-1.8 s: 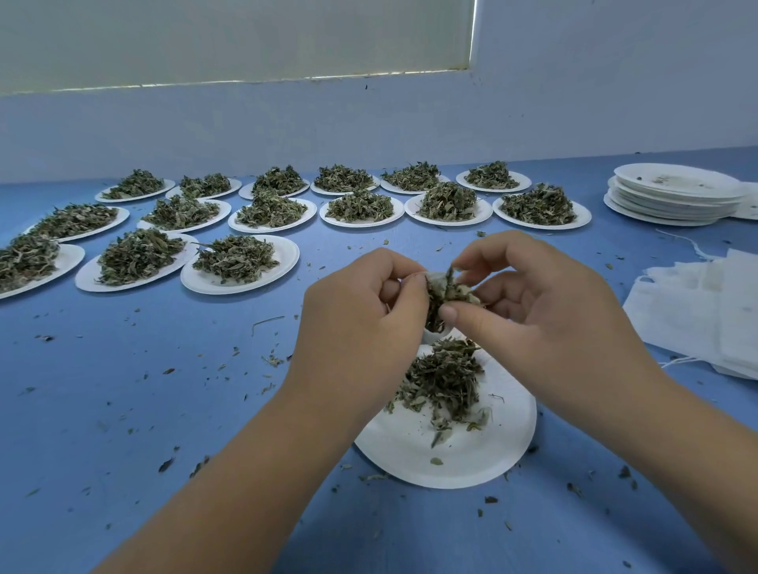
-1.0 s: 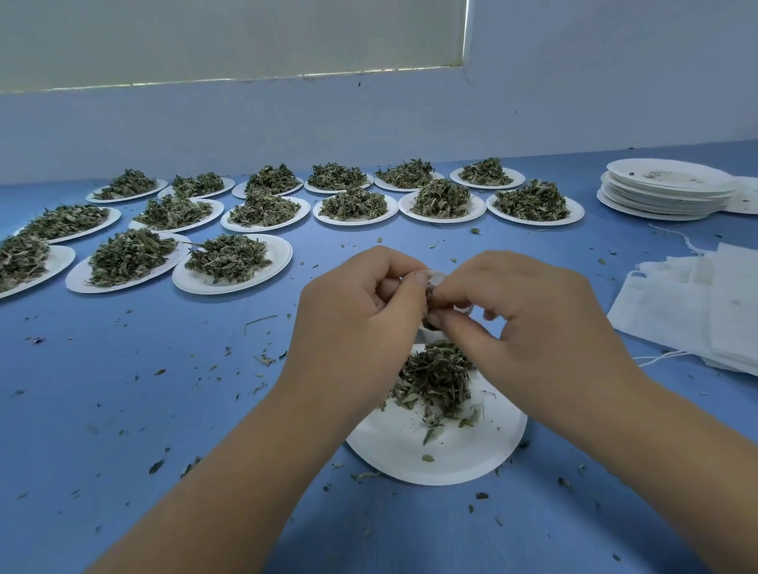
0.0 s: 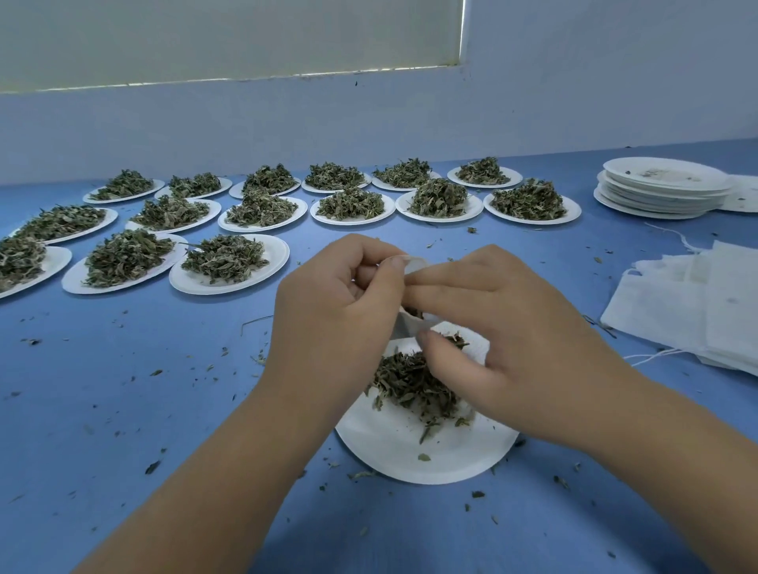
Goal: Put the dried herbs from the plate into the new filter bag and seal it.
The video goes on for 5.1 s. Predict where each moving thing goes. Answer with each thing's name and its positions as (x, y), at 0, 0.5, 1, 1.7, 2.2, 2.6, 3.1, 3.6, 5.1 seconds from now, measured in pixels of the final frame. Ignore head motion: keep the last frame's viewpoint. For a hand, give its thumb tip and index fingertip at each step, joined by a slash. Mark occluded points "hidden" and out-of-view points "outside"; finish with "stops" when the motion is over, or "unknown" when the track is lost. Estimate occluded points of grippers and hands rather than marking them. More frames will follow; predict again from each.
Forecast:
white drawstring filter bag: (410, 310) (421, 310) (389, 292) (377, 282) (387, 287) (388, 287) (402, 301) (428, 319) (409, 305)
dried green herbs: (415, 381) (415, 381) (415, 381) (416, 382) (417, 381) (435, 368) (451, 325) (445, 310) (413, 377)
left hand: (397, 258)/(417, 264) (412, 267)/(430, 275) (368, 239)/(387, 247) (345, 237)/(360, 238) (357, 247)/(372, 252) (358, 245)/(373, 253) (381, 260)/(389, 268) (415, 284)/(421, 288) (391, 263)/(406, 272)
right hand: (426, 330)/(394, 312) (420, 349)/(405, 346) (445, 296)/(419, 295) (413, 430)/(387, 359) (426, 382)/(394, 376) (434, 373)/(413, 376) (448, 320)/(432, 304) (415, 326)/(423, 291) (458, 318)/(403, 309)

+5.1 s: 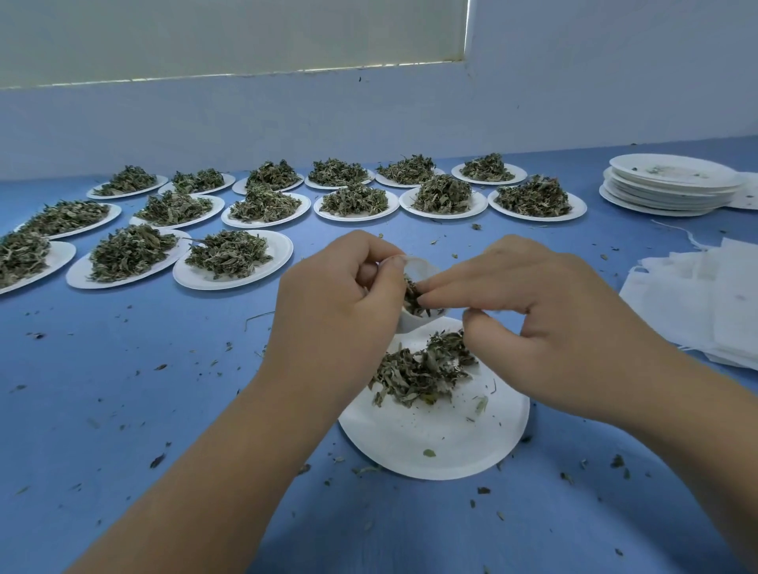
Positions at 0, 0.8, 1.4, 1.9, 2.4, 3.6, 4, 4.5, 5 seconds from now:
white drawstring filter bag: (415, 301) (385, 281) (395, 283) (398, 281) (393, 276) (432, 318) (441, 330) (437, 330) (433, 319)
dried green herbs: (422, 372) (422, 372) (422, 372) (417, 378) (415, 378) (429, 309) (417, 387) stops
left hand: (396, 258)/(412, 266) (363, 231)/(378, 243) (370, 236)/(385, 248) (370, 238)/(385, 250) (356, 230)/(369, 234) (415, 274)/(421, 281) (432, 288)/(440, 294) (426, 287)/(441, 292) (415, 271)/(430, 280)
right hand: (464, 313)/(409, 304) (438, 329)/(423, 293) (432, 388)/(413, 346) (437, 386)/(398, 360) (433, 369)/(410, 379) (440, 314)/(427, 307) (433, 325)/(438, 307) (444, 324)/(434, 321) (454, 297)/(418, 293)

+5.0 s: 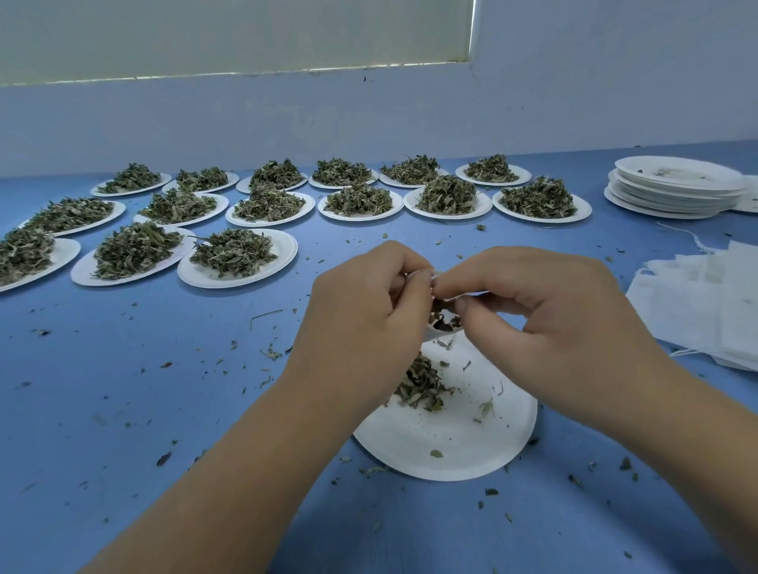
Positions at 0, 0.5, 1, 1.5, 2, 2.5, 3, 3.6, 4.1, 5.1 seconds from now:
white drawstring filter bag: (441, 320) (420, 294) (431, 309) (400, 279) (396, 275) (405, 282) (407, 282) (393, 267) (403, 283) (445, 318)
dried green herbs: (420, 383) (420, 383) (420, 383) (420, 383) (410, 381) (415, 382) (421, 389) (408, 397) (460, 331) (460, 308)
left hand: (423, 271)/(438, 280) (401, 251)/(417, 264) (412, 262)/(431, 269) (374, 230)/(392, 239) (364, 231)/(379, 235) (379, 238)/(394, 246) (377, 237)/(392, 243) (356, 222)/(368, 223) (373, 240)/(382, 247) (429, 278)/(440, 283)
right hand: (463, 298)/(426, 293) (499, 306)/(440, 312) (487, 326)/(416, 309) (487, 305)/(457, 313) (386, 407)/(359, 345) (392, 411)/(360, 389) (390, 415)/(375, 347) (399, 385)/(382, 392) (430, 336)/(418, 332) (433, 321)/(437, 288)

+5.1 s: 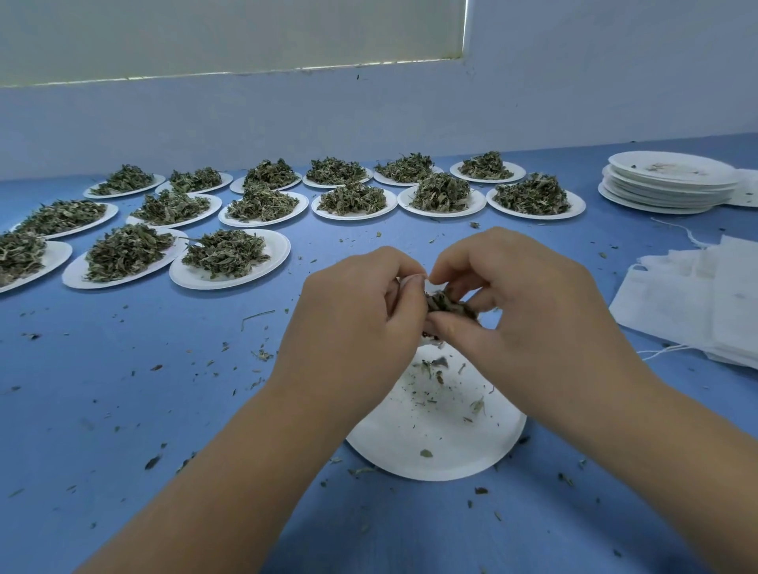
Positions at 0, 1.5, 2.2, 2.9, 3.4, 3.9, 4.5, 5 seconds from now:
white drawstring filter bag: (434, 317) (422, 308) (393, 284) (396, 285) stops
dried green herbs: (445, 307) (423, 306) (398, 280) (398, 282) stops
left hand: (417, 277)/(428, 282) (403, 259)/(419, 268) (368, 239)/(385, 247) (371, 240)/(388, 250) (371, 242)/(389, 252) (372, 241)/(390, 248) (375, 242)/(390, 249) (375, 245)/(390, 254)
right hand: (422, 320)/(425, 287) (452, 308)/(404, 299) (453, 315)/(422, 312) (445, 342)/(415, 349) (424, 369)/(404, 377) (461, 329)/(452, 340) (468, 347)/(439, 364) (475, 373)/(457, 393)

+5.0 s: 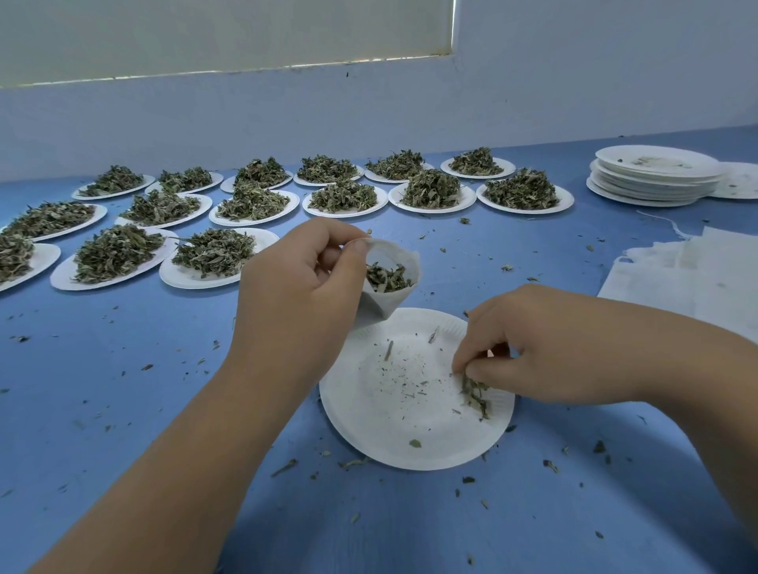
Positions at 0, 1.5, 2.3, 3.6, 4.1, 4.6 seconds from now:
white drawstring filter bag: (386, 281) (394, 285) (408, 303) (422, 305) (400, 303) (394, 286)
dried green herbs: (387, 278) (394, 284) (410, 300) hidden (396, 303) (389, 274)
left hand: (362, 240)/(376, 249) (369, 244)/(387, 251) (391, 261)/(405, 262) (405, 276)/(429, 284) (382, 251)/(402, 262) (378, 249)/(396, 247)
right hand: (462, 365)/(446, 385) (463, 379)/(466, 393) (416, 287)/(412, 287) (394, 294)/(398, 287) (381, 279)/(397, 271) (377, 301)/(350, 268)

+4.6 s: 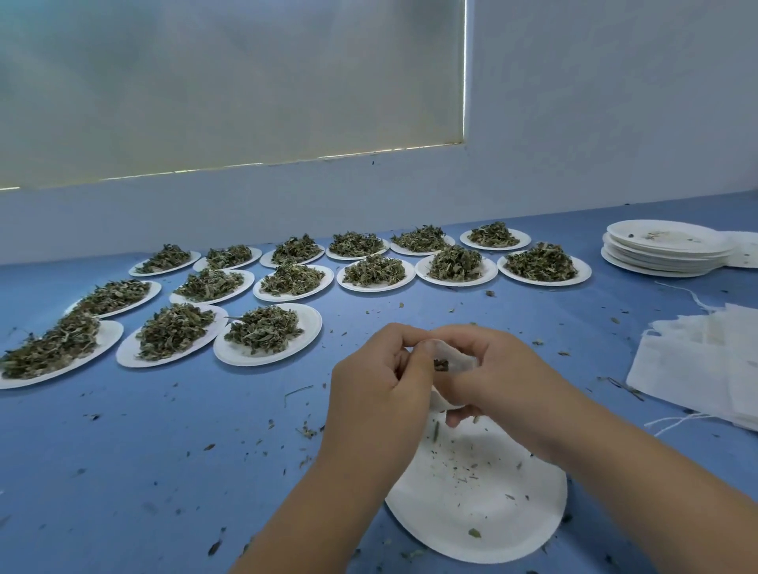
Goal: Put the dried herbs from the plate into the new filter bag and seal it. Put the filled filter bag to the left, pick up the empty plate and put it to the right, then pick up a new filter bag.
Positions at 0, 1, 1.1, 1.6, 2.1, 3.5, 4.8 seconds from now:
white drawstring filter bag: (447, 376) (468, 417) (464, 411) (469, 412) (499, 352) outside hidden
left hand: (429, 342)/(448, 343) (463, 362)/(481, 370) (454, 353)/(474, 360) (454, 354)/(474, 363) (422, 321)/(429, 331) outside (137, 381)/(162, 371)
right hand: (431, 389)/(404, 358) (456, 394)/(443, 389) (437, 384)/(429, 384) (431, 374)/(412, 375) (388, 405)/(410, 388) outside (112, 364)/(69, 385)

